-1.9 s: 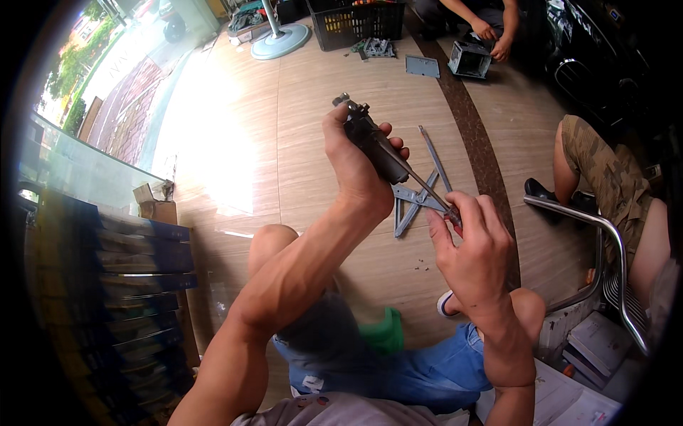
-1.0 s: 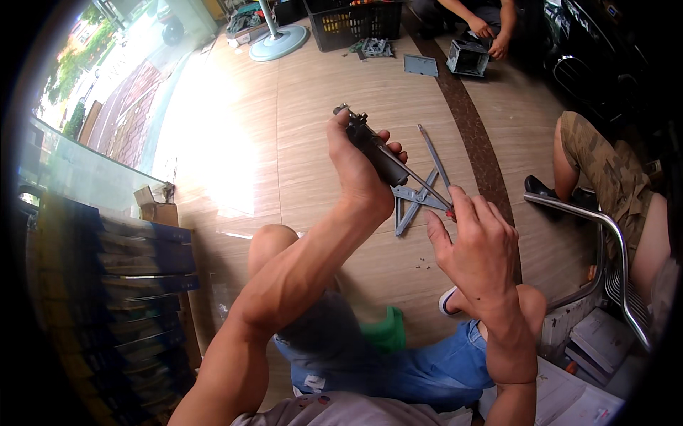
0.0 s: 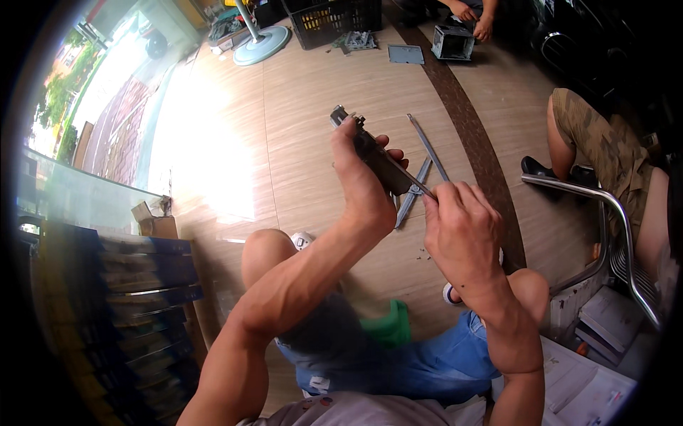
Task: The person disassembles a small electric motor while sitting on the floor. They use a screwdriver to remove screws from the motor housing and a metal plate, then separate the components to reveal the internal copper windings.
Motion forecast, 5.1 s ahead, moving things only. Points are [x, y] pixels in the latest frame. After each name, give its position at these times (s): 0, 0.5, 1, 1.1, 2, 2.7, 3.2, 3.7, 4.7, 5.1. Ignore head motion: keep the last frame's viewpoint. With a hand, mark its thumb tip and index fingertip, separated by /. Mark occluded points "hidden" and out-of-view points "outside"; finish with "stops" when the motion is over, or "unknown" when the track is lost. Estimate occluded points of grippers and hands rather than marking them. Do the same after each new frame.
small grey electric motor with gear housing: [372, 152] [372, 152] [375, 154] [375, 154] [392, 154] [318, 133] [282, 144] [278, 136] [371, 112] [353, 105]
red-handled screwdriver: [423, 187] [404, 171] [415, 178] [488, 245] [492, 244] [444, 290] [430, 302] [432, 299] [502, 233] [472, 210]
left hand: [342, 120]/[371, 134] [345, 121]/[371, 135] [349, 122]/[373, 135] [350, 123]/[374, 136] [380, 131]/[402, 153] [280, 96]/[306, 112] [225, 109]/[256, 113] [249, 114]/[274, 113] [316, 80]/[362, 89] [303, 85]/[354, 81]
right hand: [435, 198]/[440, 201] [418, 186]/[427, 189] [410, 178]/[418, 174] [409, 178]/[415, 169] [413, 174]/[418, 172] [438, 226]/[440, 226] [424, 266]/[425, 267] [427, 263]/[427, 265] [495, 187]/[484, 198] [459, 217]/[459, 182]

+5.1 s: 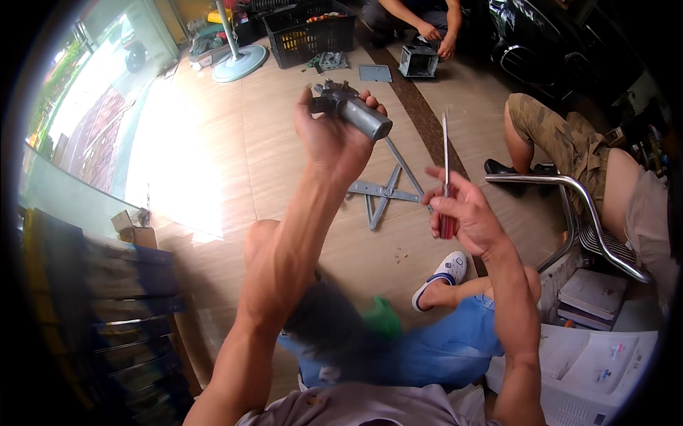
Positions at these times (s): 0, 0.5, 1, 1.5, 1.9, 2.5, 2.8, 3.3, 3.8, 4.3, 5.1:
red-handled screwdriver: [447, 190] [403, 183] [400, 167] [393, 171] [390, 173] [392, 174] [394, 173] [393, 173] [392, 172] [393, 172] [397, 177]
left hand: [309, 89]/[350, 88] [312, 93]/[356, 96] [316, 95]/[358, 99] [313, 96]/[356, 101] [312, 97]/[357, 100] [314, 96]/[359, 100] [315, 97]/[356, 100] stops
right hand: [437, 193]/[433, 170] [423, 193]/[426, 160] [412, 181]/[417, 161] [405, 187]/[407, 171] [402, 190]/[406, 174] [404, 191]/[407, 174] [406, 190]/[409, 174] [406, 191]/[408, 174] [404, 191]/[405, 175] [405, 191]/[407, 175] [423, 178]/[408, 173]

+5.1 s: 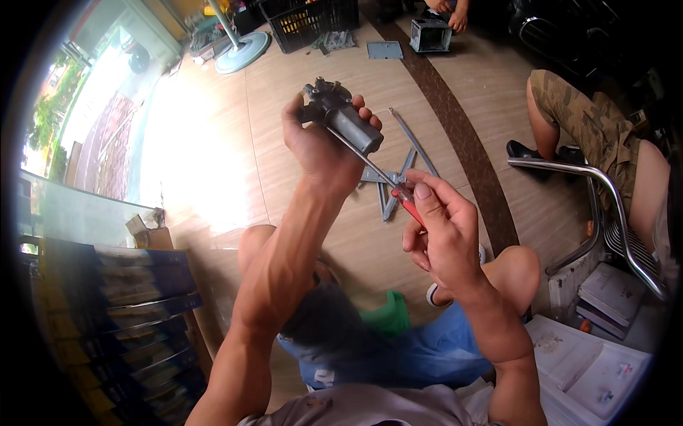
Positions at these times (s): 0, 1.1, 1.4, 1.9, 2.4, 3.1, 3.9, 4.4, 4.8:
red-handled screwdriver: [393, 185] [389, 194] [389, 197] [393, 205] [385, 191] [397, 208] [394, 189] [395, 192] [404, 208]
left hand: [302, 96]/[347, 90] [314, 102]/[359, 98] [315, 101]/[358, 97] [313, 104]/[357, 99] [306, 103]/[349, 96] [311, 104]/[350, 99] [313, 102]/[350, 97] [312, 101]/[349, 99] [310, 99]/[347, 92]
right hand: [423, 188]/[407, 179] [401, 207]/[388, 200] [392, 214]/[395, 192] [406, 195]/[379, 210] [401, 197]/[398, 186] [409, 194]/[386, 201] [402, 202]/[393, 192] [398, 210]/[394, 199] [412, 195]/[395, 206]

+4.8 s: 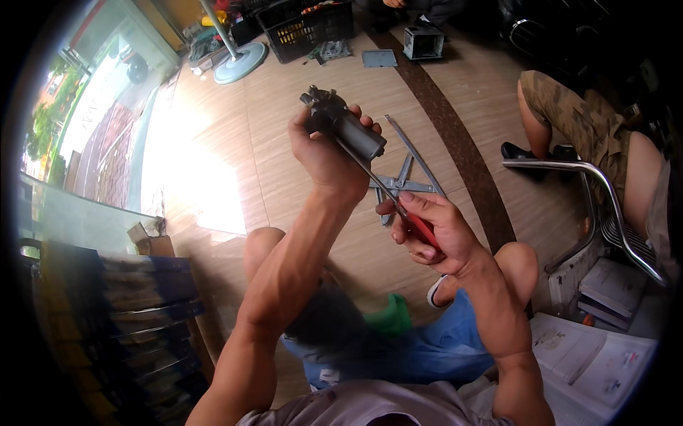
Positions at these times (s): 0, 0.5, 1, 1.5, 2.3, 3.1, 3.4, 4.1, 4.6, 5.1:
small grey electric motor with gear housing: [341, 122] [343, 124] [343, 122] [344, 123] [362, 126] [341, 137] [364, 132] [362, 143] [370, 134] [361, 131]
red-handled screwdriver: [398, 207] [387, 197] [395, 208] [396, 208] [404, 182] [402, 177] [402, 176] [463, 215] [464, 226] [460, 231]
left hand: [306, 107]/[341, 100] [309, 108]/[343, 104] [307, 106]/[340, 102] [309, 106]/[342, 103] [329, 107]/[358, 107] [318, 112]/[338, 114] [340, 107]/[346, 110] [349, 118]/[345, 124] [366, 114]/[362, 123] [375, 117]/[364, 125]
right hand: [405, 194]/[389, 205] [395, 203]/[384, 215] [399, 202]/[385, 209] [404, 201]/[389, 213] [409, 197]/[412, 197] [385, 188]/[390, 189] [403, 182]/[407, 183] [403, 178]/[407, 173] [399, 173]/[402, 162] [390, 159]/[392, 156]

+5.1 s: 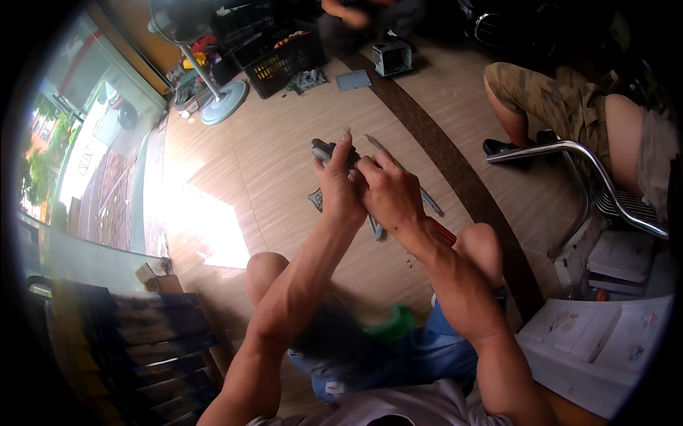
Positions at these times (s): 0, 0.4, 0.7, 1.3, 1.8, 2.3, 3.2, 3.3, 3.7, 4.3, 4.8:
small grey electric motor with gear housing: [334, 153] [326, 158] [297, 147] [261, 167] [288, 153] [318, 129] [323, 142] [324, 141] stops
red-handled screwdriver: [440, 230] [398, 167] [429, 255] [424, 296] [463, 278] [449, 186] [441, 174] [433, 173] [413, 183] [410, 184] [408, 186]
left hand: [343, 139]/[337, 147] [303, 136]/[312, 142] [259, 135]/[281, 133] [226, 156]/[255, 146] [240, 134]/[256, 118] [306, 123]/[322, 108] [281, 127]/[319, 119] [288, 126]/[325, 119] [297, 127]/[329, 118] stops
right hand: [362, 174]/[364, 171] [381, 156]/[382, 155] [410, 216]/[411, 221] [413, 262]/[414, 266] [435, 239]/[434, 243] [444, 147]/[440, 169] [442, 188]/[445, 156] [439, 192]/[442, 158] [421, 196]/[419, 168] [420, 197]/[417, 176] [419, 197]/[412, 179]

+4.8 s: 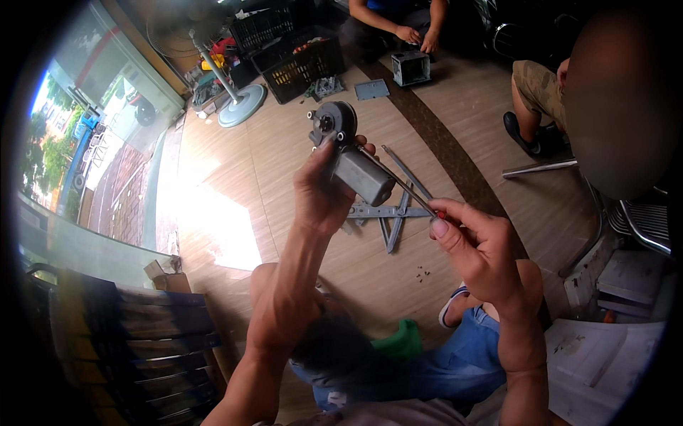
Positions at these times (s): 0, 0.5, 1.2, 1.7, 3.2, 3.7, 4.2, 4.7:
red-handled screwdriver: [430, 210] [435, 220] [436, 216] [439, 217] [437, 214] [439, 212] [438, 214] [447, 205]
left hand: [321, 143]/[351, 132] [333, 151]/[352, 142] [336, 149]/[354, 140] [339, 149]/[357, 142] [340, 147]/[356, 143] stops
right hand: [440, 221]/[435, 203] [450, 212]/[421, 219] [451, 212]/[434, 219] [456, 203]/[437, 211] [452, 205]/[432, 216] [459, 201]/[443, 202] [444, 219]/[438, 212] [461, 199]/[450, 200]

